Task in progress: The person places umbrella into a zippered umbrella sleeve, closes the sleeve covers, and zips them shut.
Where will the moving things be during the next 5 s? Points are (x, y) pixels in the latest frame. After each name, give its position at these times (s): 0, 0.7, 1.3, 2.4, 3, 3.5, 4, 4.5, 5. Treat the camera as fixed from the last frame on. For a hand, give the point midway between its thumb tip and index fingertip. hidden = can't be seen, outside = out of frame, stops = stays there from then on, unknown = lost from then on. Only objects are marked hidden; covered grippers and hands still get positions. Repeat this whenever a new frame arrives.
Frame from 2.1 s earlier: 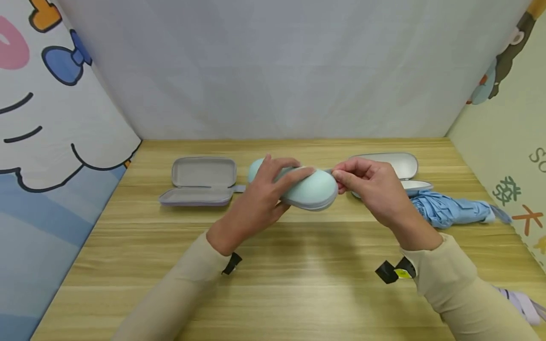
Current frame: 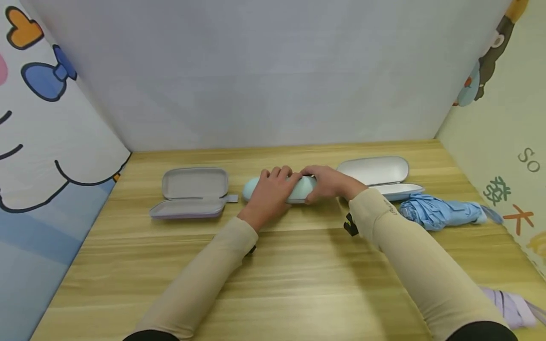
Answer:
light blue zippered case: (378, 179) (378, 179) (378, 179) (378, 179) (378, 179) (378, 179) (379, 190) (380, 191) (380, 195)
blue folded umbrella: (442, 212) (442, 212) (435, 212) (422, 140) (393, 157) (377, 186) (378, 194) stops
left hand: (293, 188) (265, 191) (237, 201) unknown
right hand: (298, 187) (381, 186) (416, 211) (407, 142) (380, 152) (368, 185) (365, 194) (359, 199) (377, 171)

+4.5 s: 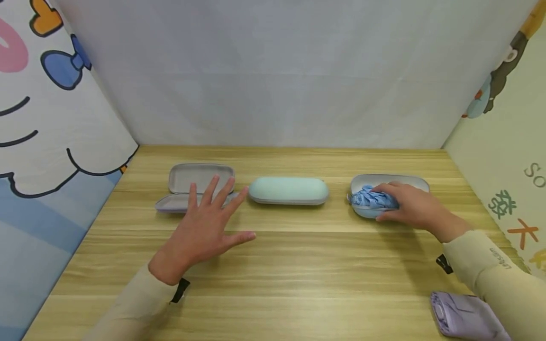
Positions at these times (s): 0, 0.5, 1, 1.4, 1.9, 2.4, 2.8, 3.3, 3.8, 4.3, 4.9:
light blue zippered case: (391, 196) (389, 200) (386, 205) (370, 218) (325, 239) (310, 244) (309, 245) (309, 246) (310, 243) stops
blue folded umbrella: (383, 200) (385, 203) (383, 207) (368, 221) (323, 243) (308, 247) (305, 254) (301, 258) (294, 252) (300, 251) hidden
right hand: (365, 204) (384, 177) (385, 183) (376, 196) (334, 213) (319, 222) (318, 246) (319, 251) (318, 250) (319, 251) (324, 242)

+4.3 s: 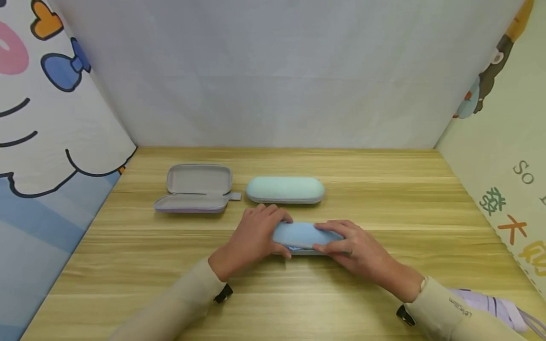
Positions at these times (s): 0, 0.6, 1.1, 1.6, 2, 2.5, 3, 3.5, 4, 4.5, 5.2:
light blue zippered case: (305, 238) (303, 236) (301, 219) (295, 206) (288, 202) (282, 212) (283, 208) (277, 203) (269, 194) (270, 193) (283, 194)
blue folded umbrella: (295, 248) hidden hidden hidden hidden hidden hidden hidden hidden hidden (265, 201)
left hand: (287, 236) (288, 226) (284, 212) (293, 206) (283, 202) (283, 213) (280, 209) (278, 202) (278, 197) (281, 197) (271, 197)
right hand: (315, 248) (320, 239) (318, 226) (313, 216) (314, 212) (309, 214) (316, 216) (303, 218) (311, 204) (311, 202) (307, 197)

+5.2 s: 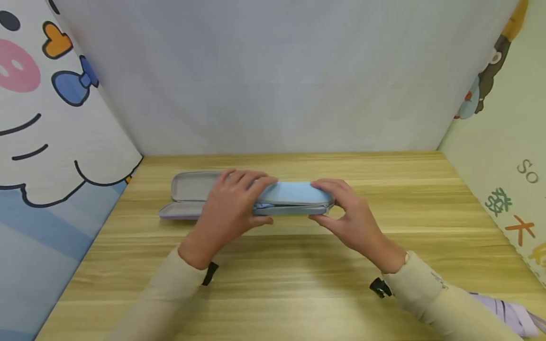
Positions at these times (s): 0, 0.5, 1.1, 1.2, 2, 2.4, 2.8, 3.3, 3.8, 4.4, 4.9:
light blue zippered case: (283, 198) (293, 197) (288, 190) (288, 190) (291, 189) (293, 189) (291, 195) (294, 203) (295, 203) (295, 207) (282, 198)
blue folded umbrella: (265, 206) (271, 204) (272, 202) (272, 202) (278, 203) (289, 204) (292, 207) (291, 216) (300, 214) (305, 221) (295, 204)
left hand: (271, 201) (266, 198) (264, 194) (265, 194) (274, 197) (282, 197) (285, 201) (290, 205) (291, 208) (287, 209) (278, 200)
right hand: (307, 200) (320, 197) (329, 191) (329, 192) (319, 195) (302, 201) (302, 202) (295, 200) (299, 202) (300, 205) (308, 207)

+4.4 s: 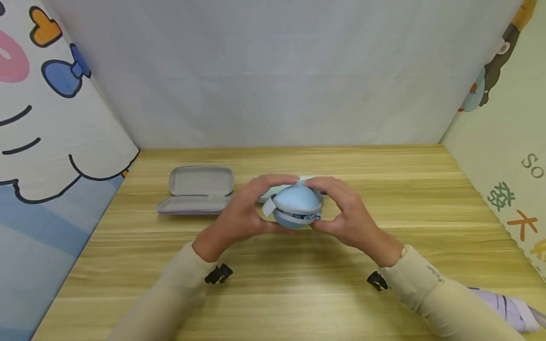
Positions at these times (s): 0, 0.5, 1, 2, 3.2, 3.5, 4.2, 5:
light blue zippered case: (297, 203) (284, 194) (284, 194) (289, 197) (276, 191) (274, 193) (283, 194) (276, 186)
blue folded umbrella: (307, 217) (296, 200) (295, 203) hidden hidden hidden hidden hidden
left hand: (289, 206) (280, 197) (279, 196) (284, 208) (291, 198) (289, 200) (279, 198) (277, 189)
right hand: (302, 201) (310, 203) (301, 212) (309, 199) (313, 207) (308, 204) (305, 200) (324, 195)

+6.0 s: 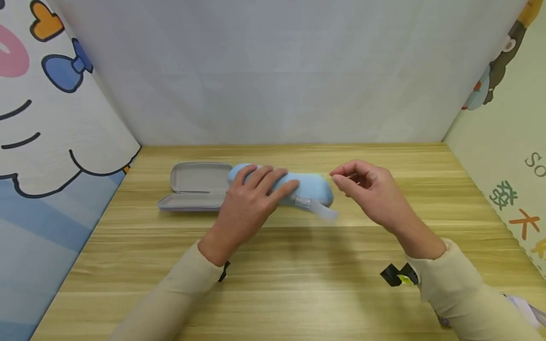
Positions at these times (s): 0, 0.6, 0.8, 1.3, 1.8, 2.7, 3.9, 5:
light blue zippered case: (282, 188) (313, 196) (351, 181) (394, 186) (401, 192) stops
lavender folded umbrella: (517, 308) (517, 308) (517, 308) (517, 308) (517, 308) (476, 305) (329, 245) (261, 196)
left hand: (284, 186) (308, 197) (293, 194) (252, 187) (215, 183) (200, 188) (188, 188) (189, 186)
right hand: (322, 181) (319, 200) (350, 185) (389, 186) (409, 194) (459, 294) (330, 241) (258, 196)

